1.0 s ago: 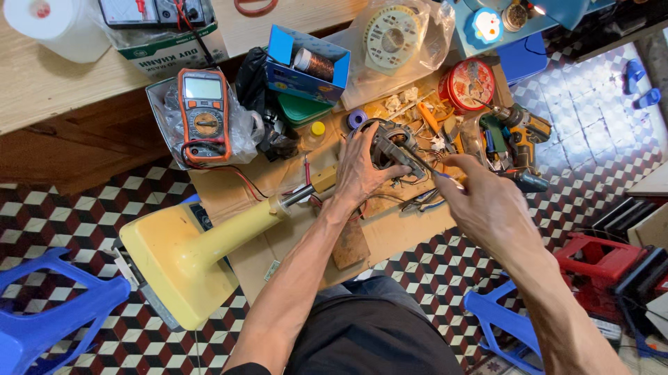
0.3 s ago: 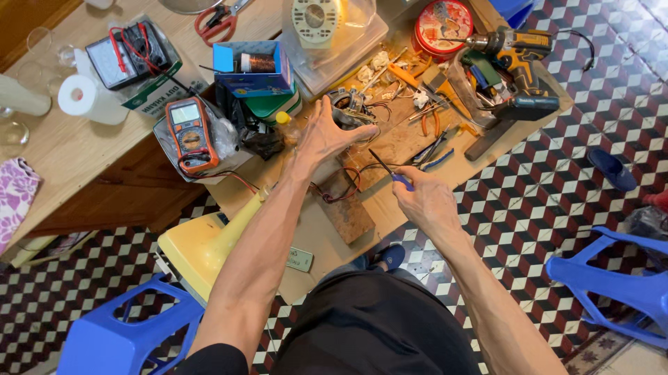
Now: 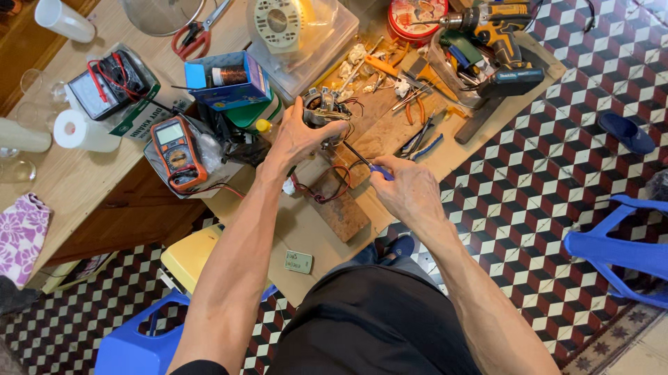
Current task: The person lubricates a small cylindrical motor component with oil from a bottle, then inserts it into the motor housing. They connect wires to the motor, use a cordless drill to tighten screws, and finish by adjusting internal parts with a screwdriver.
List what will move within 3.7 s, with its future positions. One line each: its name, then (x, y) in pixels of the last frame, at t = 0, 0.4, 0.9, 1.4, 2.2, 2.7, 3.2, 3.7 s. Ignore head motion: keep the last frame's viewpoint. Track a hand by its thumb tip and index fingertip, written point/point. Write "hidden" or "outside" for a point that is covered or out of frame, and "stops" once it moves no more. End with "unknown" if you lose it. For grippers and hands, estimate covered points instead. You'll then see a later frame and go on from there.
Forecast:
blue-handled screwdriver: (374, 168) (362, 154) (357, 152) (355, 151) (351, 144) (350, 143) (370, 146) (399, 103)
metal fan motor with wires: (325, 110) (325, 112) (325, 109) (325, 107) (323, 105) (322, 104) (322, 100) (321, 96)
left hand: (342, 130)/(293, 99) (342, 129)/(295, 100) (340, 129)/(295, 99) (342, 127)/(295, 99) (345, 122)/(294, 92) (345, 120)/(296, 91) (343, 117)/(293, 86) (281, 96)/(280, 99)
right hand: (375, 171)/(374, 158) (364, 158)/(364, 149) (360, 157)/(358, 148) (358, 159)/(362, 157) (354, 152)/(360, 154) (351, 148)/(354, 151) (369, 150)/(375, 151) (403, 108)/(402, 105)

